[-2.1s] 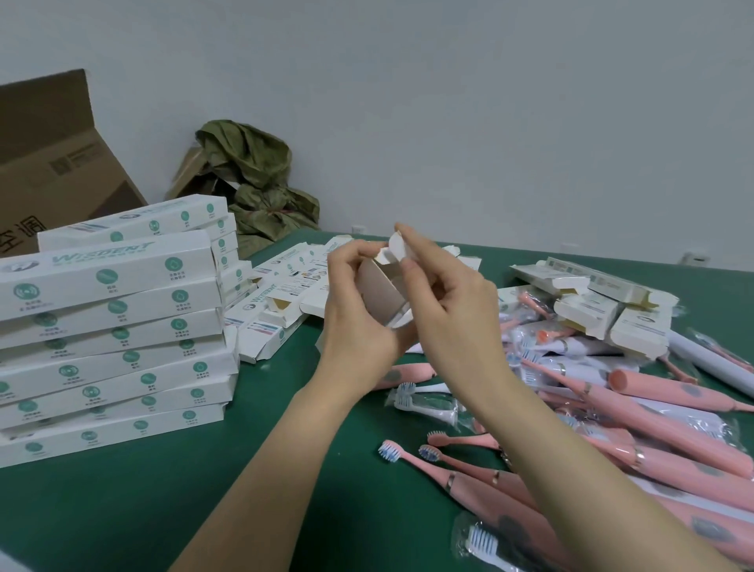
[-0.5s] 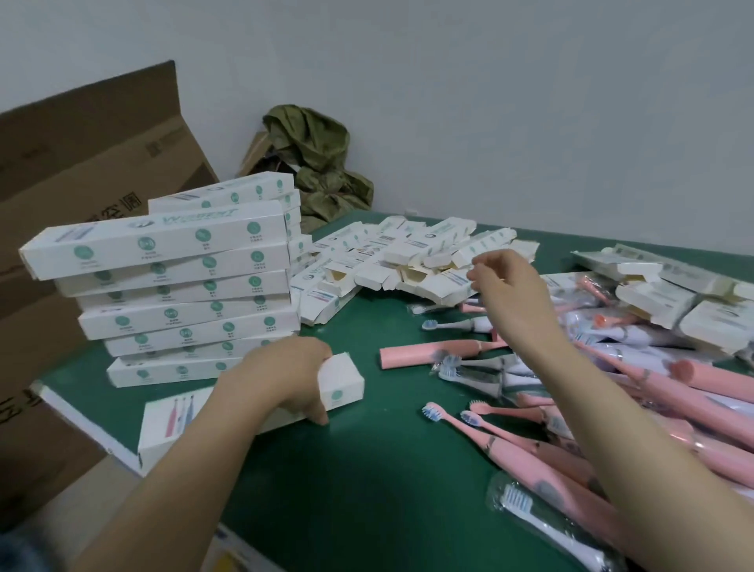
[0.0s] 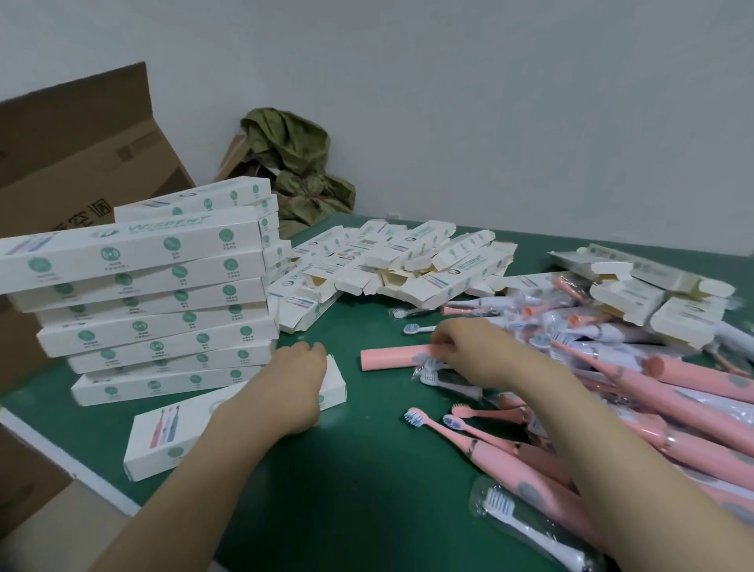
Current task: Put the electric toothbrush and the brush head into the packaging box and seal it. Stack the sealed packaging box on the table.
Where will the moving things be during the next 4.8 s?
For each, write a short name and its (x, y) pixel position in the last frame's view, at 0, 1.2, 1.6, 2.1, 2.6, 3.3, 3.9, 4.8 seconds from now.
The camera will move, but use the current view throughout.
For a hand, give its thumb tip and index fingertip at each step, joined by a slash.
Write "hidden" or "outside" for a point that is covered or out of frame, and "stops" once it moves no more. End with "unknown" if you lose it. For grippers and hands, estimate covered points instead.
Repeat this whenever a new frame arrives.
white toothbrush box: (232, 413) (259, 395) stops
white toothbrush box: hidden (489, 180) (482, 229) (484, 227) (479, 232) (454, 239) (433, 230) (463, 228)
left hand: (314, 406)/(320, 363) (511, 205)/(461, 153) (499, 244)/(491, 199) (497, 232)/(497, 212) (520, 241)/(501, 189) (479, 238)/(481, 184) (400, 189)/(372, 174) (473, 216)/(496, 229)
right hand: (441, 343)/(435, 347) (552, 185)/(536, 176) (505, 192)/(479, 163) (519, 196)/(492, 196) (502, 200)/(493, 162) (468, 223)/(468, 184) (504, 248)/(495, 259) (512, 213)/(497, 184)

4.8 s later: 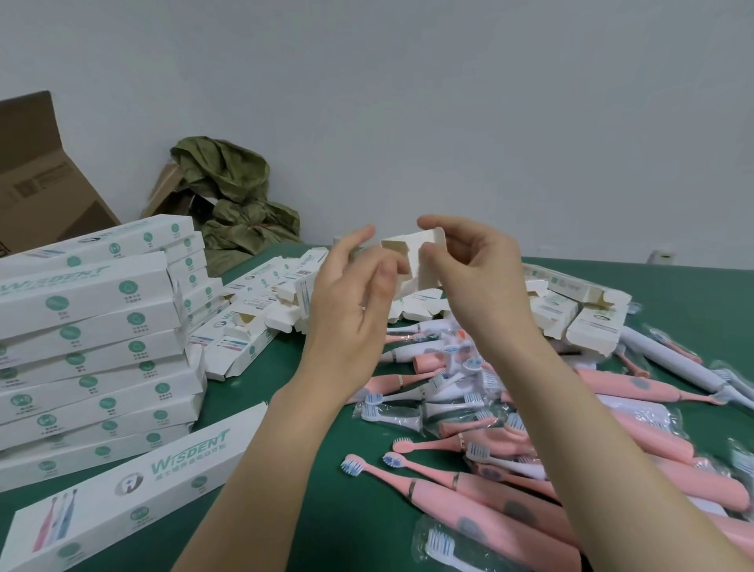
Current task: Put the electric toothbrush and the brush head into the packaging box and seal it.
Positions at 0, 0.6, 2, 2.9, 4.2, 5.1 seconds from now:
white toothbrush box: (383, 265) (339, 251) (328, 327) (342, 317) (354, 325) (359, 311)
pink electric toothbrush: (383, 384) (383, 384) (429, 255) (389, 302) (401, 313) (395, 310)
left hand: (387, 256)/(413, 266) (369, 265)/(345, 212) (389, 301)/(373, 251) (388, 309)/(372, 259) (410, 328)/(394, 272) (403, 318)/(382, 260)
right hand: (428, 247)/(412, 221) (416, 248)/(398, 254) (443, 239)/(482, 202) (491, 318)/(457, 314) (404, 281)/(390, 283) (396, 281)/(397, 266)

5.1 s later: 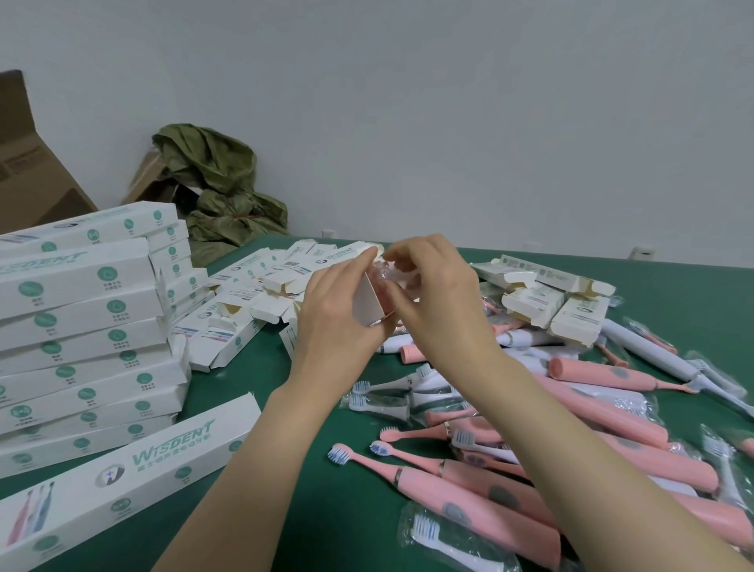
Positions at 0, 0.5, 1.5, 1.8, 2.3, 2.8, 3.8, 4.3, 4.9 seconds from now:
white toothbrush box: (348, 301) (349, 304) (349, 317) (344, 315) (338, 309) (334, 311) (351, 313) (357, 315) (360, 305)
pink electric toothbrush: (384, 297) (377, 305) (395, 313) (388, 309) (383, 303) (387, 305) hidden hidden hidden
wrapped pink brush head: (395, 276) (369, 287) hidden hidden hidden hidden hidden hidden hidden
wrapped pink brush head: hidden (483, 301) (397, 291) (392, 288) (393, 282) (383, 286) hidden hidden hidden
left hand: (392, 308)/(371, 250) (387, 313)/(364, 251) (402, 322)/(383, 266) (394, 318)/(376, 261) (389, 315)/(369, 255) (389, 312)/(372, 256) (400, 305)/(390, 274) (390, 322)/(368, 271) (397, 303)/(375, 241)
right hand: (385, 271)/(385, 256) (506, 298)/(471, 283) (395, 277)/(405, 298) (394, 283)/(377, 286) (393, 282)/(394, 266) (394, 284)/(386, 276) (389, 274)/(364, 269) (401, 289)/(393, 252) (395, 282)/(392, 230)

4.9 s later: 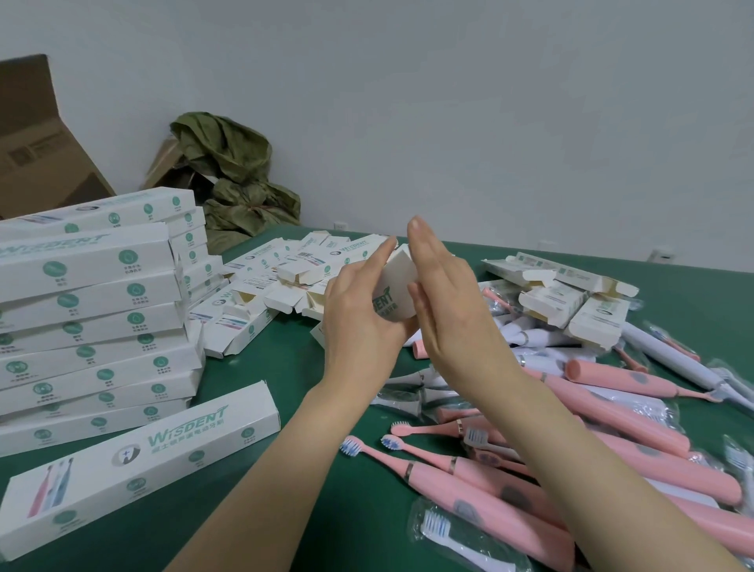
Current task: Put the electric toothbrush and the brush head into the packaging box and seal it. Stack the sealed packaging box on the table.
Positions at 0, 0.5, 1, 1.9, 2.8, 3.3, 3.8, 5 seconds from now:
white toothbrush box: (379, 297) (336, 293) (125, 447) (169, 406) stops
pile of empty white boxes: (309, 271) (309, 271) (309, 271) (343, 269) (342, 268) (387, 281) (397, 278) (351, 285)
left hand: (414, 297)/(394, 233) (400, 283)/(427, 221) (231, 436)/(226, 390) (284, 268)/(252, 272) (312, 273)/(260, 268) (374, 288)/(329, 279) (363, 261)/(318, 262) (492, 203)/(491, 181)
right hand: (414, 276)/(412, 222) (498, 237)/(454, 238) (397, 310)/(382, 324) (413, 335)/(408, 346) (414, 350)/(404, 355) (420, 342)/(413, 351) (428, 337)/(418, 345) (501, 168)/(478, 138)

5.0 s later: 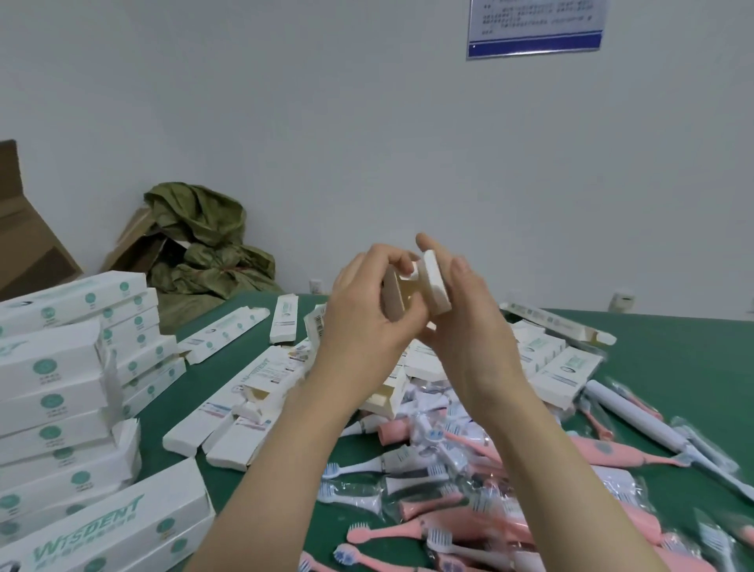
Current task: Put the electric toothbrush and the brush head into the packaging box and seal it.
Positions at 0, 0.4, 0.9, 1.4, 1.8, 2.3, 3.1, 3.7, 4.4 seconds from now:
white toothbrush box: (406, 289) (400, 299) (411, 302) (377, 279) (394, 311) (410, 311) (341, 306) (338, 318) (343, 350)
pink electric toothbrush: (398, 430) (398, 430) (398, 430) (398, 430) (398, 430) (398, 430) (398, 430) (419, 362) (437, 293)
left hand: (428, 290)/(421, 274) (438, 318)/(416, 267) (432, 294)/(436, 267) (349, 250)/(319, 220) (406, 304)/(366, 249) (417, 341)/(439, 322) (368, 301)/(364, 258) (360, 313)/(367, 274) (385, 345)/(391, 303)
right hand: (429, 260)/(409, 231) (431, 276)/(424, 236) (435, 280)/(446, 238) (447, 298)/(436, 326) (449, 304)/(476, 275) (465, 292)/(441, 294) (395, 413)/(381, 411) (403, 334)/(399, 330) (497, 270)/(501, 259)

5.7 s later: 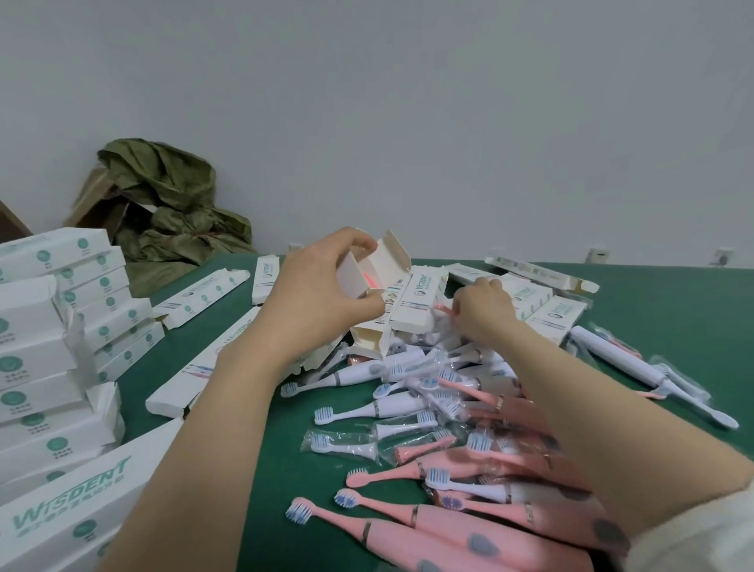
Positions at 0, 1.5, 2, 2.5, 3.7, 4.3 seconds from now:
white toothbrush box: (342, 295) (344, 330) (283, 321) (290, 322) (355, 329) (348, 322)
pink electric toothbrush: (371, 281) (381, 315) (319, 274) (330, 280) hidden (378, 312)
wrapped pink brush head: (448, 311) (384, 280) hidden hidden hidden hidden
wrapped pink brush head: hidden hidden hidden (356, 357) (390, 291) (385, 274)
left hand: (377, 293)/(381, 246) (387, 324)/(393, 287) (329, 289)/(326, 241) (336, 292)/(336, 244) (399, 338)/(400, 294) (386, 327)/(385, 276)
right hand: (450, 300)/(462, 307) (390, 273)/(388, 270) (374, 300)/(356, 301) (356, 360)/(352, 348) (396, 291)/(377, 295) (395, 268)/(390, 260)

